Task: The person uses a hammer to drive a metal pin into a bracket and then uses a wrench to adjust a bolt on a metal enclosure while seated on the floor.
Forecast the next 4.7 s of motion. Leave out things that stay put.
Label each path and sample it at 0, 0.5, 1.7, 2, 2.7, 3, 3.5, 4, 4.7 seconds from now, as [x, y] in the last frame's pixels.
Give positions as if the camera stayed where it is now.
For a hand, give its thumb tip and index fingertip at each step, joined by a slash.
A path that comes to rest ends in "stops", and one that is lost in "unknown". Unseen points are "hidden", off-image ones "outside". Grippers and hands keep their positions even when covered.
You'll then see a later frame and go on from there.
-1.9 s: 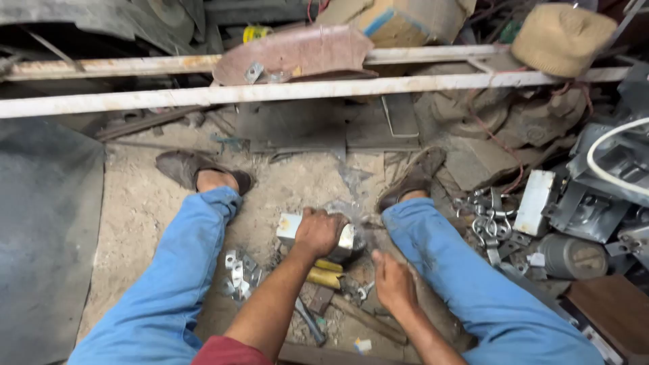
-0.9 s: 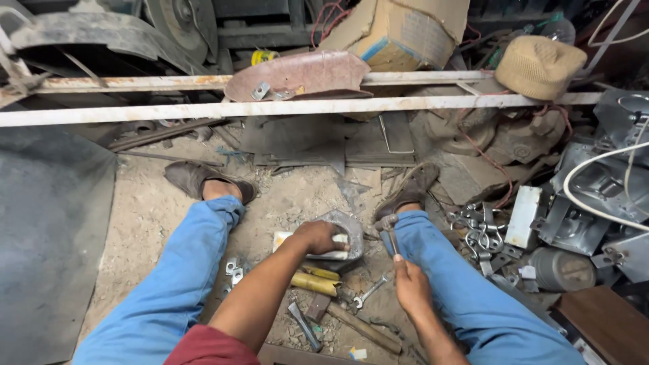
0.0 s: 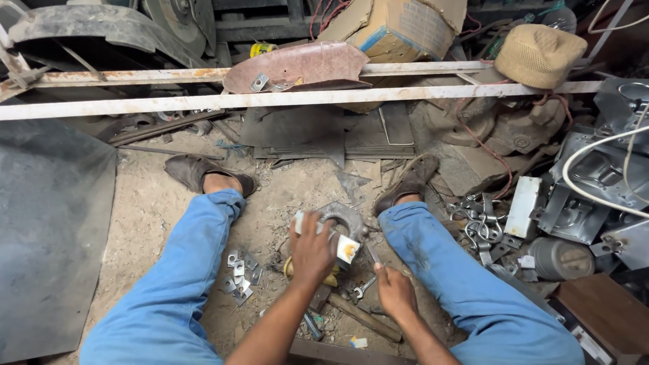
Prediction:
rectangular sheet-metal tray: [328, 238] [320, 242] [328, 255] [341, 264] [331, 231] stops
small metal-handled hammer: [372, 255] [376, 266] [389, 290] [388, 288] [384, 284] stops
red-headed hammer with wooden handle: [355, 312] [355, 312] [355, 312] [355, 312] [355, 312] [343, 311] [347, 309] [347, 308] [377, 296]
left hand: [335, 229]/[325, 219] [339, 234]/[333, 230] [321, 228]/[324, 227] [350, 240]/[346, 242] [269, 286]/[268, 279] [309, 294]/[297, 291] [258, 166]/[243, 162] [257, 152]/[247, 149] [255, 149]/[250, 147]
right hand: [378, 265]/[382, 278] [383, 278]/[388, 289] [392, 308]/[403, 295] [357, 280]/[374, 261] [361, 256]/[372, 251] [364, 336]/[364, 323] [373, 317]/[365, 303] [357, 323]/[361, 312] [380, 328]/[372, 299]

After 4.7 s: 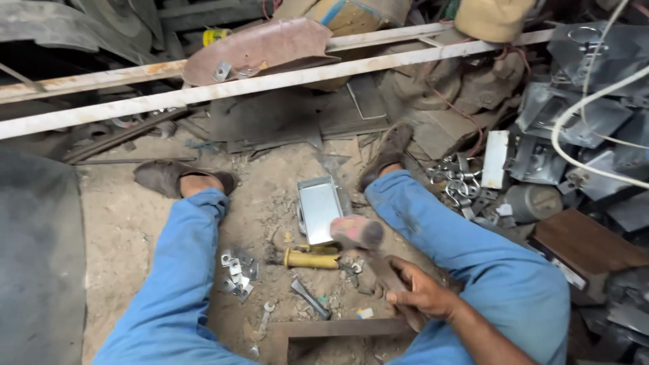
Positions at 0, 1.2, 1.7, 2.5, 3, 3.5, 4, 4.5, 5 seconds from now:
red-headed hammer with wooden handle: [381, 266] [403, 256] [400, 252] [396, 253] [392, 254] [392, 252] [389, 253] [344, 207] [369, 177]
steel chisel: [310, 299] [326, 312] [310, 254] [325, 193] stops
left hand: [239, 134]/[234, 133] [318, 302]/[320, 302] [315, 254]/[315, 244] [334, 203]/[327, 189] [332, 203]/[326, 190] stops
right hand: [387, 295]/[374, 269] [387, 268]/[392, 254] [386, 264]/[389, 256] [387, 268]/[388, 261] [383, 270]/[386, 261] [384, 269]/[388, 260] [381, 265]/[385, 260] [336, 213]/[343, 219] [365, 192]/[363, 202]

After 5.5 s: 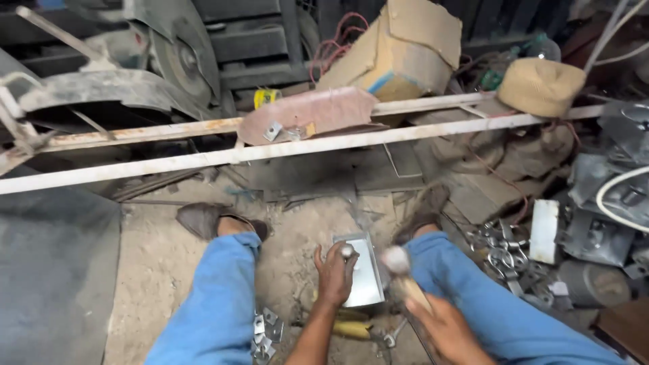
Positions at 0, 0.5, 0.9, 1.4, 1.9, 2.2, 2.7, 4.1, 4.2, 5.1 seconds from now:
rectangular sheet-metal tray: [360, 272] [360, 272] [358, 267] [351, 265] [359, 288] [363, 294] [359, 281] [362, 290] [360, 287] [358, 269]
red-headed hammer with wooden handle: [412, 290] [411, 336] [408, 352] [409, 352] [408, 348] [409, 349] [410, 349] [408, 349] [408, 349] [442, 326]
steel chisel: [346, 253] [319, 268] [336, 264] hidden hidden hidden hidden hidden hidden [336, 273]
left hand: [352, 255]/[350, 250] [343, 268]/[324, 282] [341, 273]/[331, 275] [360, 280]/[373, 279] [371, 286]/[389, 291] [373, 289]/[394, 295] [369, 284]/[391, 292] [384, 289]/[395, 291] [382, 289]/[393, 291] [340, 278]/[336, 275]
right hand: [409, 301]/[408, 300] [415, 358]/[424, 355] outside/[429, 354] outside/[427, 352] outside/[424, 349] outside/[426, 351] outside/[424, 349] outside/[427, 353] outside/[428, 353] [442, 354]/[447, 339]

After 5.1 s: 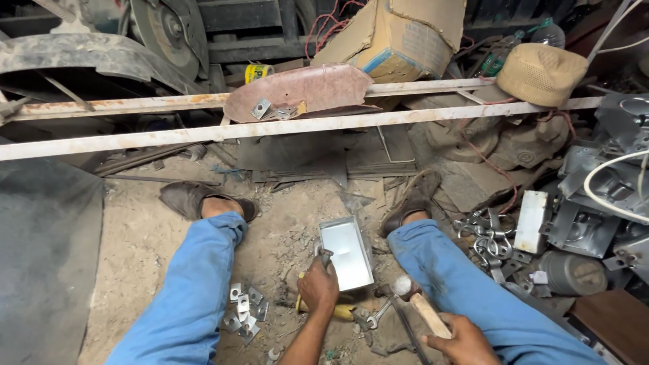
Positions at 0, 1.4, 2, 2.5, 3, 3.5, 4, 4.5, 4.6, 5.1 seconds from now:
red-headed hammer with wooden handle: [427, 313] [427, 305] [425, 306] [405, 304] [428, 230] [422, 245] [443, 222] [368, 246] [383, 236] [446, 210]
steel chisel: [324, 258] [340, 236] [345, 236] [347, 242] [349, 246] [335, 222] [347, 234] stops
left hand: [329, 263]/[325, 260] [352, 247]/[345, 236] [354, 243]/[348, 233] [356, 250]/[353, 238] [355, 255]/[353, 245] [345, 228]/[342, 222] [352, 242]/[348, 233] [340, 240]/[342, 226] [348, 236]/[345, 227] [356, 239]/[354, 230]
right hand: [425, 339]/[431, 326] [420, 329]/[426, 318] [418, 327]/[426, 316] [404, 318]/[405, 323] [405, 245]/[402, 252] [417, 256]/[423, 277] [441, 237]/[436, 258] [372, 251]/[380, 256] [376, 253]/[376, 255] [437, 220]/[442, 244]

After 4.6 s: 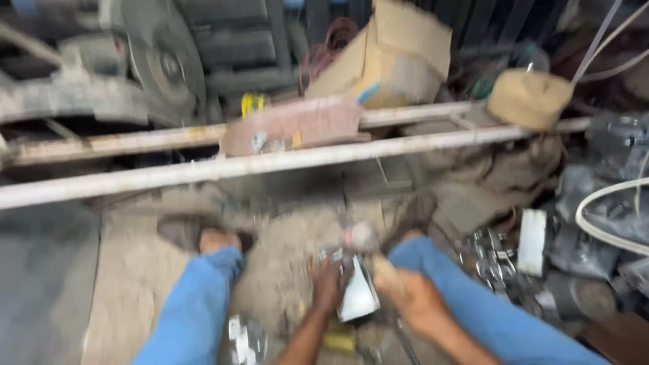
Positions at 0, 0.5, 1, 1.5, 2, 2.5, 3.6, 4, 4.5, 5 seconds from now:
red-headed hammer with wooden handle: [385, 274] [448, 251] [542, 180] [387, 282] [419, 261] [535, 188] [446, 223] [378, 290] [413, 285] [378, 284]
left hand: [351, 270]/[347, 261] [358, 274]/[356, 264] [361, 272]/[356, 262] [360, 274]/[359, 275] [355, 267]/[351, 260] [358, 276]/[355, 265] [354, 270]/[351, 260] [355, 279]/[359, 268] [352, 265]/[349, 254] [353, 278]/[349, 268]
right hand: [379, 292]/[379, 293] [440, 260]/[445, 285] [549, 217]/[518, 229] [380, 292]/[387, 297] [417, 275]/[421, 293] [547, 231]/[514, 238] [448, 241]/[441, 255] [379, 301]/[389, 306] [409, 295]/[414, 319] [371, 284]/[385, 288]

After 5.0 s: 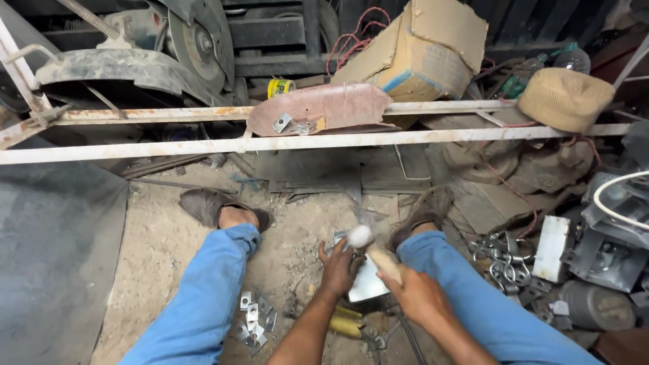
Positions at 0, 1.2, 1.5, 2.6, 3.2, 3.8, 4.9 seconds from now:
red-headed hammer with wooden handle: [385, 265] [421, 340] [438, 354] stops
steel chisel: [357, 252] [285, 322] [265, 341] stops
metal ring latch with bolt: hidden hidden hidden [488, 269] [387, 344] [386, 344] [370, 337]
left hand: [360, 259]/[357, 250] [339, 270]/[341, 269] [349, 299]/[356, 298] [418, 364]/[398, 300] [399, 358]/[377, 346] outside/[385, 338] [377, 337]/[372, 336]
right hand: [378, 265]/[392, 270] [420, 356]/[432, 345] [502, 291]/[500, 279] [515, 261]/[499, 252] [425, 322]/[407, 325] [398, 340]/[392, 334] [360, 352]/[376, 303]

